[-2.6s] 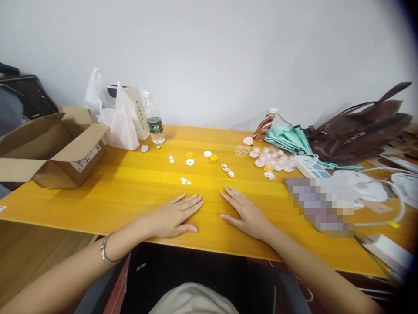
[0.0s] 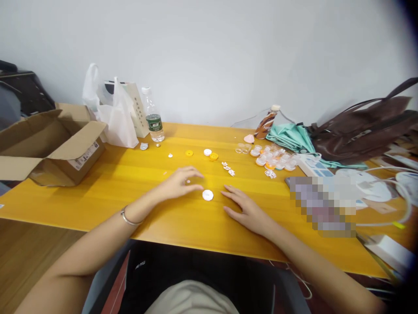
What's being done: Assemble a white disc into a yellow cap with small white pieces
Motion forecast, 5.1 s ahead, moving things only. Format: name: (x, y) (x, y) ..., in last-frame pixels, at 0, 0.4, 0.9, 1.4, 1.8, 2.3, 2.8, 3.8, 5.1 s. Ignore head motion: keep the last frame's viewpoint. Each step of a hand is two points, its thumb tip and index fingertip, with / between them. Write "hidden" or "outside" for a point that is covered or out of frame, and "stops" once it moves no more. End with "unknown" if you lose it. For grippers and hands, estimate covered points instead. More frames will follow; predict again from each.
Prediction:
left hand: (200, 186)/(202, 179) (163, 173)/(161, 173) (164, 172)/(163, 174) (165, 172)/(161, 176) (182, 174)/(180, 175) (210, 192)/(209, 195) (205, 191)/(206, 194) (203, 196)/(208, 193) (202, 197)/(208, 197)
right hand: (226, 207)/(221, 192) (211, 205)/(211, 189) (211, 203)/(211, 190) (209, 202)/(209, 193) (215, 188)/(215, 181) (211, 194)/(212, 195) (210, 196)/(210, 189) (208, 200)/(206, 193) (210, 199)/(207, 194)

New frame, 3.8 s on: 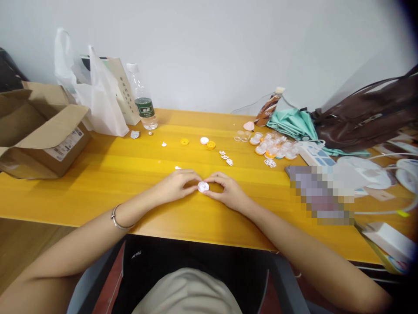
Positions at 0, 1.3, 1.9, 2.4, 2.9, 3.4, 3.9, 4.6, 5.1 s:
left hand: (199, 187)/(204, 184) (198, 188)/(205, 188) (199, 192)/(204, 190) (198, 192)/(205, 189) (198, 193)/(204, 190) (199, 195)/(203, 190) (190, 174)/(194, 171) (174, 160)/(177, 160) (178, 168)/(178, 169)
right hand: (205, 191)/(202, 184) (207, 190)/(204, 185) (206, 191)/(204, 190) (207, 191)/(204, 191) (206, 192)/(204, 193) (206, 192)/(205, 192) (206, 189)/(208, 180) (205, 190)/(203, 182) (204, 194)/(201, 186)

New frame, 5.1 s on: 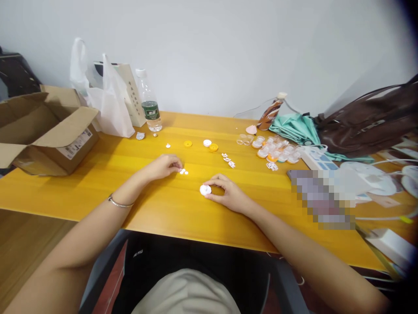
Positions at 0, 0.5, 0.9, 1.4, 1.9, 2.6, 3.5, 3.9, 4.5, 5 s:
tiny white plastic piece: (181, 172) (198, 182) (204, 188) hidden hidden hidden hidden hidden hidden hidden
tiny white plastic piece: (184, 170) hidden hidden hidden hidden hidden (184, 171) (184, 170) (205, 191) hidden
left hand: (182, 169)/(182, 170) (193, 181)/(195, 181) (201, 193)/(199, 193) (203, 192)/(200, 192) (200, 197)/(197, 197) (199, 193)/(205, 194) (184, 172)/(183, 172) (185, 171)/(184, 171) (204, 196)/(202, 196) (201, 199)/(202, 199)

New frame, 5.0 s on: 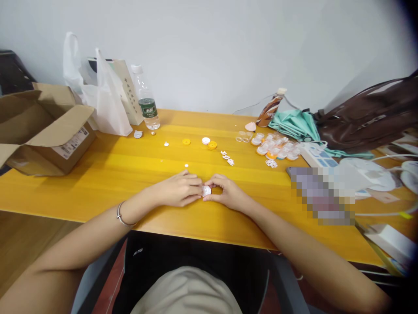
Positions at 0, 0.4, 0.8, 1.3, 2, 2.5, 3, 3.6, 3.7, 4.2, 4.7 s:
white plastic disc with center hole: (206, 190) (206, 189) (208, 184) (207, 178) (210, 174) (213, 171) (219, 169) (217, 174) (217, 175) (211, 179) (209, 180)
yellow plastic cap: (212, 145) (212, 145) (212, 145) (212, 145) (212, 145) (213, 143) (203, 159) (211, 172) (212, 174) (211, 177) (208, 179)
left hand: (199, 197)/(200, 197) (199, 194)/(202, 195) (205, 182)/(204, 175) (206, 177)/(203, 175) (202, 163)/(202, 163) (211, 146)/(217, 147) (199, 162)/(206, 152) (210, 180)/(216, 167) (210, 180)/(215, 168) (211, 183)/(215, 172) (210, 189)/(210, 174)
right hand: (203, 200)/(204, 190) (204, 197)/(202, 186) (208, 190)/(203, 176) (211, 182)/(210, 172) (213, 180)/(211, 167) (215, 178)/(214, 165) (222, 176)/(221, 161) (215, 180)/(214, 168) (215, 181)/(214, 168) (214, 184)/(213, 173) (211, 186)/(211, 173)

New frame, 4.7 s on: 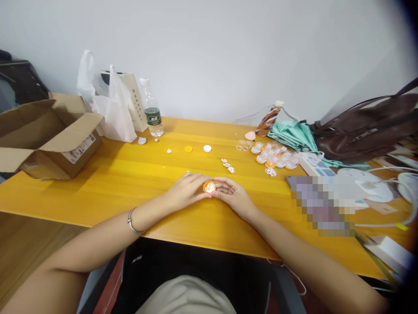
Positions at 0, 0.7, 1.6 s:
left hand: (210, 196)/(211, 181) (216, 191)/(218, 177) (200, 192)/(206, 187)
right hand: (212, 193)/(212, 180) (216, 186)/(215, 178) (269, 172)/(271, 167)

